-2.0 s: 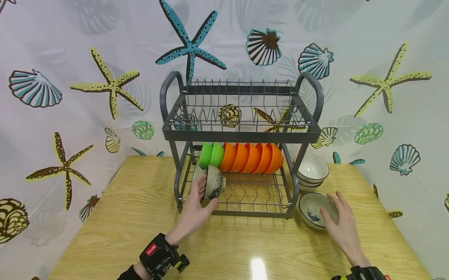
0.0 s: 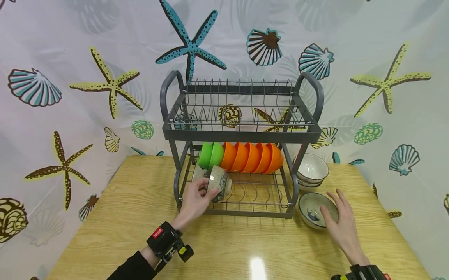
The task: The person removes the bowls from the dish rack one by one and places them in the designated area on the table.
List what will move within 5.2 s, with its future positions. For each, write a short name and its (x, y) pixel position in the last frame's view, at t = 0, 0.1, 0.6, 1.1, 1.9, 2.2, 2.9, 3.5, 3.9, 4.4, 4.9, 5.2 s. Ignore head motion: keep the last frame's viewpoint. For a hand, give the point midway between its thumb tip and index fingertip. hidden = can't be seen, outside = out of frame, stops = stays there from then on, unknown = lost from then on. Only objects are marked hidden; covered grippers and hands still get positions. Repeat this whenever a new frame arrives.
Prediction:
speckled ceramic bowl with blue fish: (220, 184) (220, 183) (224, 182) (229, 190) (242, 204) (245, 208) (249, 214) (253, 215) (265, 212) (292, 204) (317, 199) (326, 200)
left hand: (219, 185) (219, 185) (221, 188) (228, 197) (239, 215) (242, 221) (246, 228) (248, 231) (246, 220) (233, 210) (227, 205) (224, 205)
right hand: (320, 196) (320, 195) (315, 189) (303, 187) (272, 197) (262, 207) (254, 229) (259, 236) (268, 233) (290, 224) (311, 217) (318, 217)

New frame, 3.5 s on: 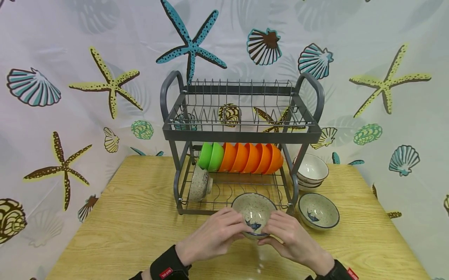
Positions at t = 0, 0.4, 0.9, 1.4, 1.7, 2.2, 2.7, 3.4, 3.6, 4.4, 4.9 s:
speckled ceramic bowl with blue fish: (254, 215) (265, 212) (292, 203) (317, 199) (326, 200) (321, 204) stops
left hand: (248, 231) (246, 220) (234, 210) (228, 205) (225, 205) (223, 205) (222, 204) (210, 192) (204, 187) (202, 180) (204, 178)
right hand: (259, 236) (269, 233) (291, 223) (312, 217) (319, 217) (313, 218) (313, 218) (308, 206) (306, 206) (303, 206) (301, 208)

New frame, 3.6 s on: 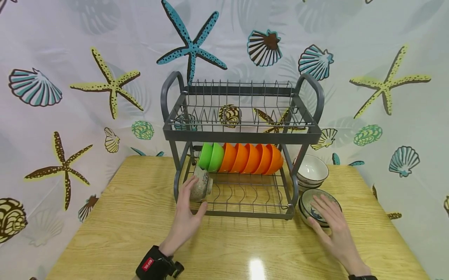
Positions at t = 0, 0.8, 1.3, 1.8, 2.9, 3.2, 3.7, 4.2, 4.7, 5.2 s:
speckled ceramic bowl with blue fish: (201, 184) (201, 183) (201, 183) (201, 183) (203, 183) (205, 183) (211, 187) (224, 197) (237, 213) (243, 219)
left hand: (204, 188) (202, 180) (204, 178) (205, 178) (206, 181) (208, 182) (214, 190) (227, 206) (240, 226) (244, 237)
right hand: (306, 206) (303, 207) (301, 208) (300, 208) (302, 206) (305, 204) (305, 202) (290, 205) (267, 216) (263, 222)

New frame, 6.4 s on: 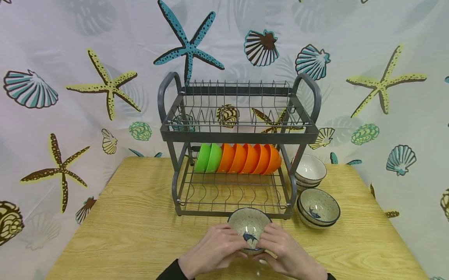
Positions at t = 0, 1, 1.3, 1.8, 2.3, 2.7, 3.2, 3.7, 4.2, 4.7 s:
speckled ceramic bowl with blue fish: (250, 229) (299, 213) (316, 208) (326, 203) (322, 202) stops
left hand: (249, 248) (243, 222) (241, 222) (240, 222) (238, 222) (238, 222) (234, 220) (222, 202) (209, 181) (201, 161)
right hand: (255, 250) (294, 234) (307, 227) (316, 220) (311, 213) (311, 213) (310, 211) (304, 203) (283, 202) (265, 202)

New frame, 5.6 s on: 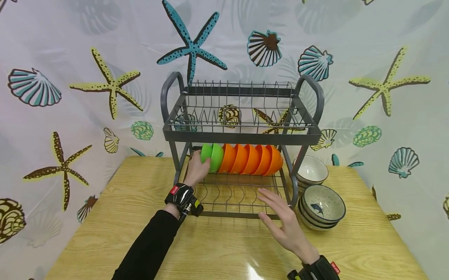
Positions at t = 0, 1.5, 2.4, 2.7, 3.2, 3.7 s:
green plastic bowl: (206, 155) (209, 161) (223, 185) (211, 188) (161, 171) (145, 161)
left hand: (207, 153) (212, 175) (207, 178) (199, 185) (152, 176) (141, 168)
right hand: (258, 203) (243, 178) (236, 185) (225, 185) (241, 185) (249, 186)

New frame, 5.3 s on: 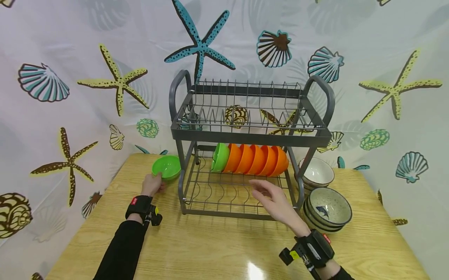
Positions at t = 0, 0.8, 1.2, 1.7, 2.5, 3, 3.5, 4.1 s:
green plastic bowl: (220, 157) (220, 157) (220, 157) (217, 158) (217, 157) (221, 150) (219, 147) (207, 152)
right hand: (251, 185) (229, 166) (220, 163) (217, 162) (217, 162) (216, 158) stops

